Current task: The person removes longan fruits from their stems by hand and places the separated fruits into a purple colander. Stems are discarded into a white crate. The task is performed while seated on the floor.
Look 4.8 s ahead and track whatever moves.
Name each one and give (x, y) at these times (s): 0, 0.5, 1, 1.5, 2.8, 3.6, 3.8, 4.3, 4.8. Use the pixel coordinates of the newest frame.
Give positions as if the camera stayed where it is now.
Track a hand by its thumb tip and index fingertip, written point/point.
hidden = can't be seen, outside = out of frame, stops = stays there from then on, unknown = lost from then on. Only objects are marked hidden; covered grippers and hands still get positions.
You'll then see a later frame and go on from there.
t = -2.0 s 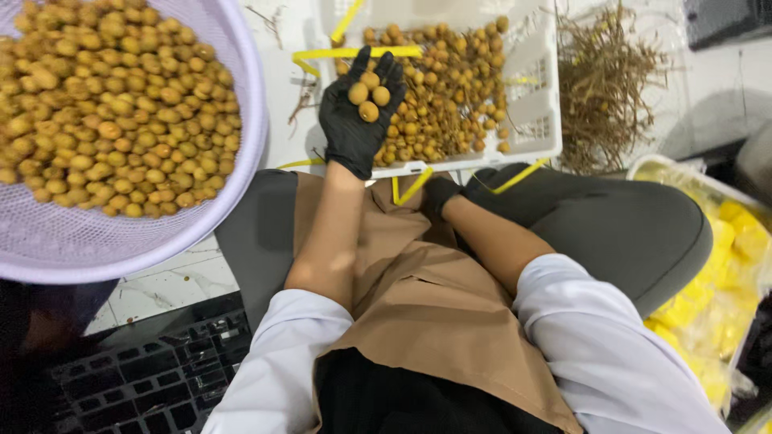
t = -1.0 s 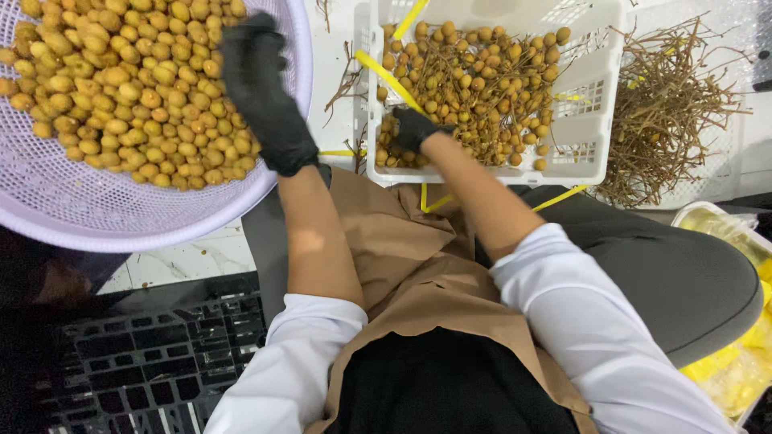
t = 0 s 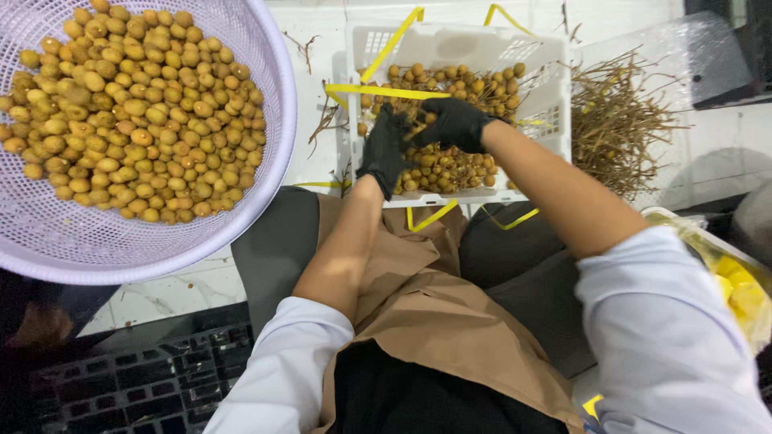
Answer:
longan sprig with brown stems: (414, 123) (444, 132) (439, 140) (432, 145) (436, 136) (438, 139) (437, 141) (426, 138) (379, 116)
handful of loose longans: hidden hidden hidden (489, 112) (458, 122) (452, 136) (451, 139) (478, 147) (471, 129)
left hand: (390, 104)/(410, 108) (422, 115)/(440, 109) (433, 132)/(438, 120) (428, 129)/(437, 122) (434, 121)/(440, 120) (422, 122)/(442, 114) (429, 126)/(441, 127) (414, 121)/(423, 127) (403, 119)/(402, 120)
right hand: (410, 145)/(407, 119) (480, 110)/(479, 103) (457, 133)/(451, 114) (481, 95)/(467, 105) (450, 138)/(453, 109) (434, 152)/(435, 127) (439, 154)/(437, 133) (453, 139)/(447, 139) (415, 166)/(407, 156)

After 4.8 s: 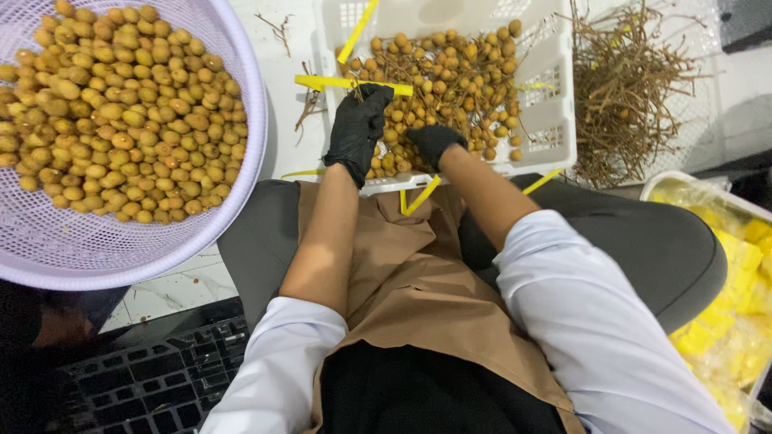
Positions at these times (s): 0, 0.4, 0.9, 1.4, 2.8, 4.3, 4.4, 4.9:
longan sprig with brown stems: (359, 92) (363, 92) (289, 80) (292, 81) (407, 78) hidden hidden hidden
handful of loose longans: (458, 97) (453, 82) hidden hidden (449, 65) (542, 31) (541, 32) (394, 90)
left hand: (385, 92)/(384, 94) (379, 88)/(382, 90) (304, 66)/(306, 65) (305, 81)/(307, 72) (431, 75)/(427, 68) (481, 81)/(467, 27) (496, 61)/(461, 23) (363, 52)/(404, 41)
right hand: (410, 141)/(401, 131) (429, 51)/(420, 47) unknown

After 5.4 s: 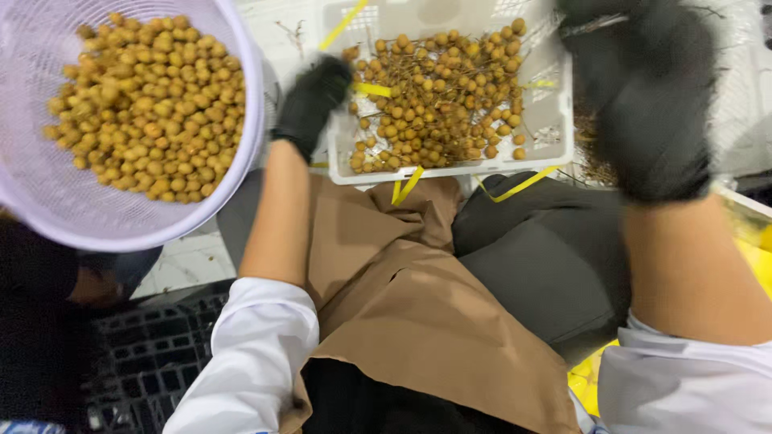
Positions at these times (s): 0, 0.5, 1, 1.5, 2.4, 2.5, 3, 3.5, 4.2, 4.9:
small longan cluster on a twig: hidden hidden hidden hidden (429, 110) (431, 112) (437, 110) (440, 93) (456, 124) (435, 102)
left hand: (335, 87)/(341, 82) (412, 149)/(382, 111) (438, 151)/(440, 112) (414, 191)/(412, 181) (424, 80)/(434, 82) (425, 75)/(437, 78) (440, 76)/(450, 68) (422, 71)/(443, 66) (453, 100)/(469, 102) (452, 84)/(447, 78)
right hand: (630, 57)/(614, 1) (509, 282)/(473, 266) (449, 164)/(428, 154) (399, 163)/(386, 156) (440, 98)/(437, 73) (438, 89)/(442, 76) (446, 84)/(449, 72) (487, 16)/(481, 24) (459, 89)/(455, 78) (461, 74)/(463, 73)

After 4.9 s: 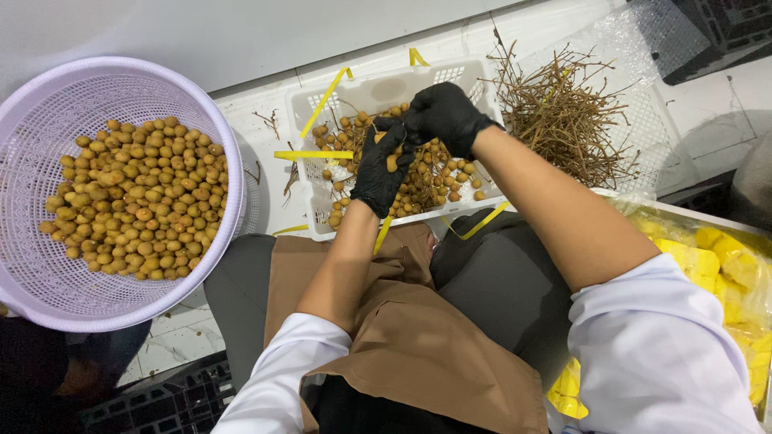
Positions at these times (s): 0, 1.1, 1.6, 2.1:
small longan cluster on a twig: (390, 147) (205, 167) hidden hidden
left hand: (400, 131)/(396, 127) (209, 142)/(207, 139) (335, 187)/(330, 185) (359, 234)/(356, 218)
right hand: (408, 123)/(410, 122) (488, 99)/(494, 86) unknown

